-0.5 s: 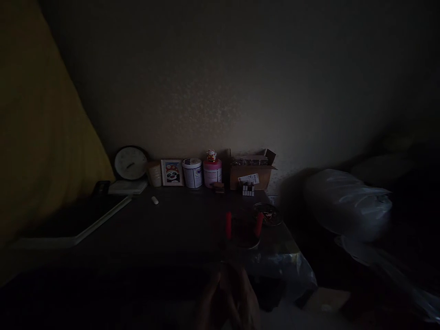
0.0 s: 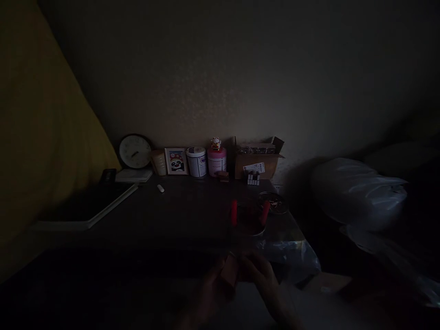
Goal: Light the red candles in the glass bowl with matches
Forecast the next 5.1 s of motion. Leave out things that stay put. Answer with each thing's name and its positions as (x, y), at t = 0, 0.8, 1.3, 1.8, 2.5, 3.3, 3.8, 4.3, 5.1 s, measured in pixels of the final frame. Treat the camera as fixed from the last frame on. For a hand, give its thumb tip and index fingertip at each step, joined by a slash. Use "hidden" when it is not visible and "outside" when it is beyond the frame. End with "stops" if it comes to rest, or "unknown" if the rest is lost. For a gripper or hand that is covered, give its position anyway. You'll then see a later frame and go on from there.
small brown matchbox: (230, 272) (230, 278) (229, 284) (229, 285) (230, 285) (230, 286) (230, 273) (231, 270) (229, 267)
left hand: (224, 256)/(237, 259) (223, 262)/(236, 269) (227, 266)/(236, 270) (227, 267)/(236, 272) (227, 266)/(236, 271) (228, 266)/(237, 269) (224, 263)/(231, 258) (223, 260)/(226, 248) (222, 255)/(230, 249)
right hand: (243, 257)/(239, 258) (242, 258)/(238, 261) (243, 271)/(236, 277) (244, 271)/(237, 273) (244, 270)/(241, 277) (242, 267)/(236, 270) (246, 258)/(242, 258) (248, 259)/(239, 255) (237, 266)/(233, 269)

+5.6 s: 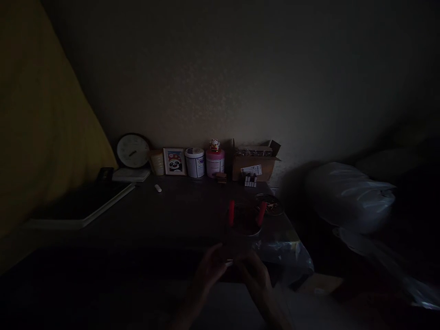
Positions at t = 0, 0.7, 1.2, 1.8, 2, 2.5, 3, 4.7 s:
small brown matchbox: (228, 258) (227, 258) (226, 256) (228, 251) (231, 249) (233, 251) (232, 250) (182, 263)
left hand: (225, 263)/(224, 245) (222, 260)/(224, 248) (223, 260)/(228, 251) (223, 258)/(228, 249) (227, 253)/(231, 246) (230, 253)/(231, 244) (228, 253)/(231, 245) (180, 256)/(184, 251)
right hand: (237, 261)/(234, 261) (243, 260)/(234, 254) (240, 259)/(238, 257) (243, 256)/(238, 256) (246, 256)/(239, 254) (249, 255)/(240, 252) (249, 258)/(242, 248) unknown

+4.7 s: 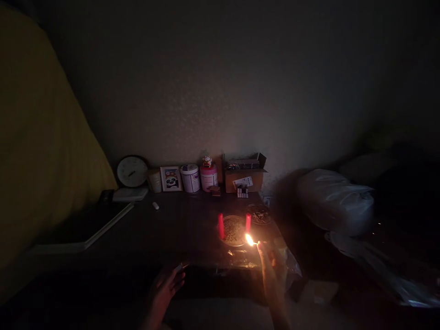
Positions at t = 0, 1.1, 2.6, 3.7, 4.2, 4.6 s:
wooden matchstick: hidden (252, 243) (251, 244) (255, 213) stops

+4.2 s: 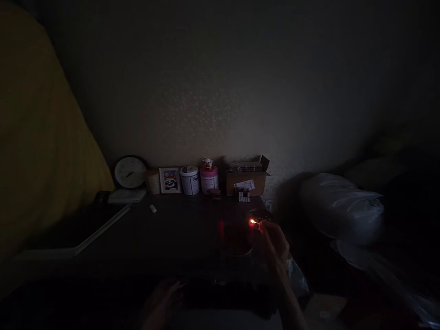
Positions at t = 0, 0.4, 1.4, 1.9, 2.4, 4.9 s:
small brown matchbox: (175, 291) (176, 290) (176, 291) (176, 290) (176, 290) (215, 292)
left hand: (174, 283)/(175, 283) (170, 284)/(174, 282) (169, 282)/(175, 281) (170, 284)/(176, 281) (172, 283)/(175, 281) (213, 288)/(216, 282)
right hand: (261, 227)/(261, 225) (262, 227)/(261, 226) (261, 227)/(260, 227) (260, 227)/(260, 227) (260, 228)/(261, 225) (245, 270)/(243, 285)

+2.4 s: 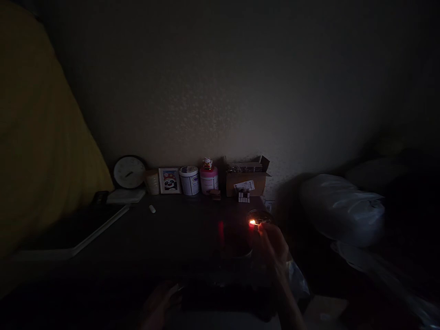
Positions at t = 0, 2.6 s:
small brown matchbox: (175, 292) (214, 295)
left hand: (171, 285)/(174, 283) (212, 291)/(215, 284)
right hand: (261, 229)/(261, 226) (244, 272)/(243, 288)

